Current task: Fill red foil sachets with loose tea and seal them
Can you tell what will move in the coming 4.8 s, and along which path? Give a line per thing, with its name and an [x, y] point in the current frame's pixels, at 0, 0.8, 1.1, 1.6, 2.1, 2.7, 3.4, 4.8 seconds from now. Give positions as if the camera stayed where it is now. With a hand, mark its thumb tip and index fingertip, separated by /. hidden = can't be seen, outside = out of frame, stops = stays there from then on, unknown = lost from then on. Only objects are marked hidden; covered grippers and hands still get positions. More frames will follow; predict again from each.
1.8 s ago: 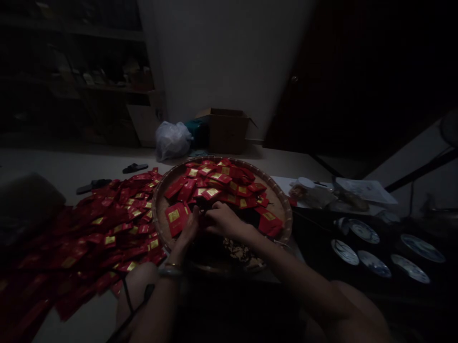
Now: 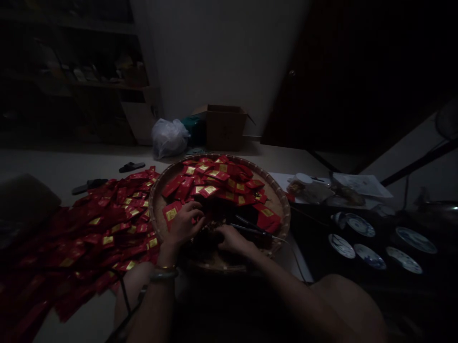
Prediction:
red foil sachet with gold label: [203, 232] [207, 224] [208, 222] [209, 221] [211, 222] [216, 216] [214, 219] [219, 235]
left hand: [203, 217]/[204, 218] [197, 222]/[208, 219] [200, 221]/[209, 220] [201, 221]/[208, 222] [200, 222]/[207, 224] [206, 222]/[211, 216] [207, 228]/[213, 227] [217, 219]/[218, 216]
right hand: [221, 245]/[210, 236] [219, 218]/[214, 214] [219, 207]/[209, 201] [216, 212]/[208, 215] [218, 227]/[218, 224] [221, 217]/[218, 215] [221, 223]/[218, 218] [217, 218]/[220, 218]

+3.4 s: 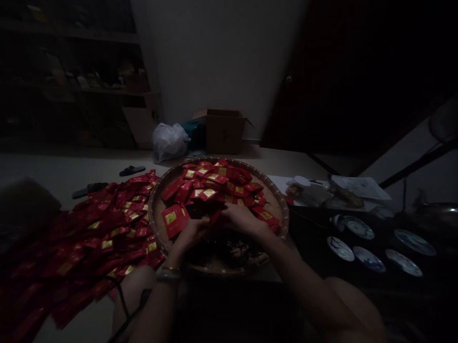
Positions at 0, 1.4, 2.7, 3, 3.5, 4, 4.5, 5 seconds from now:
red foil sachet with gold label: [213, 222] [218, 238] [208, 231] [207, 231] [208, 236] stops
black handheld heat sealer: hidden hidden hidden [240, 227] [227, 223] [226, 217] stops
left hand: [206, 231]/[213, 231] [215, 222]/[217, 219] [218, 230]/[214, 222] [218, 230]/[214, 222] [220, 237]/[219, 227] [209, 216]/[216, 221] stops
right hand: [220, 226]/[217, 221] [216, 221]/[219, 221] [229, 219]/[228, 210] [245, 235]/[244, 221] [218, 227]/[215, 218] [221, 221]/[218, 215] stops

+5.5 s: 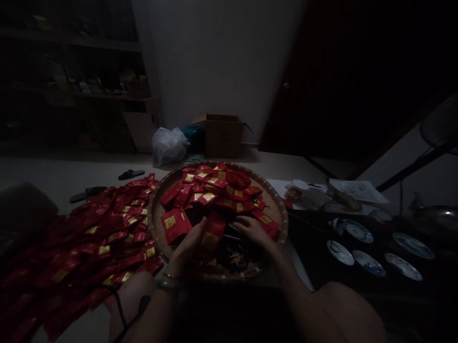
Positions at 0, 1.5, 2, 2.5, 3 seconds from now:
red foil sachet with gold label: [175, 224] hidden hidden [179, 221] [198, 234]
right hand: [232, 226]/[232, 220] [225, 186]/[233, 183] [220, 224]/[221, 222] [233, 234]/[229, 235] [204, 230]/[195, 219]

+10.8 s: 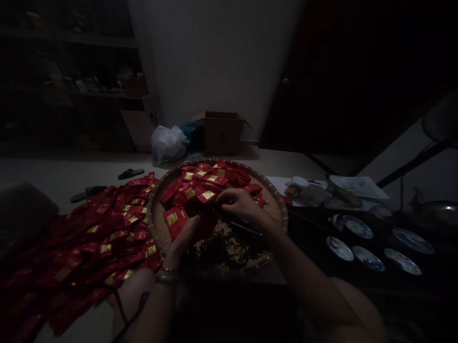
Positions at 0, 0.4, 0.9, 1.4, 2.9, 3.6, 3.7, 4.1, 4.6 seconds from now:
red foil sachet with gold label: [205, 223] [205, 221] [204, 230] [212, 216] [213, 223] [212, 215] [211, 215] [204, 218] [212, 218]
right hand: [223, 207]/[215, 204] [214, 204]/[208, 203] [202, 230]/[202, 226] [216, 207]/[216, 205] [222, 225]/[219, 224] [222, 207]/[224, 208] [223, 202]/[225, 204] [220, 226]/[210, 212] [218, 219]/[230, 214]

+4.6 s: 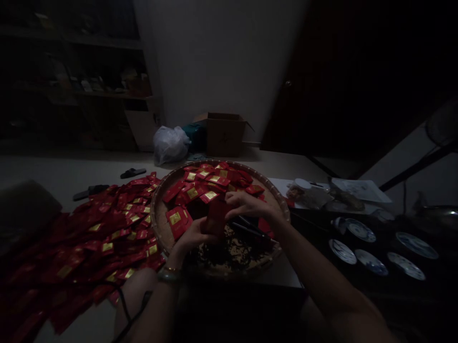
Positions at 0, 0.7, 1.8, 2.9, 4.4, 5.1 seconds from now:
red foil sachet with gold label: [215, 218] [218, 220] [215, 237] [212, 238] [211, 234] [212, 241]
black handheld heat sealer: [248, 227] [248, 227] [248, 227] [248, 227] [248, 227] [227, 226]
left hand: [218, 242]/[220, 225] [219, 240]/[222, 223] [213, 219]/[211, 219] [213, 221]/[214, 218] [218, 229]/[217, 228] [221, 240]/[223, 237]
right hand: [222, 219]/[233, 214] [222, 214]/[226, 217] [214, 216]/[221, 212] [215, 222]/[218, 225] [229, 217]/[231, 209] [226, 237]/[221, 219]

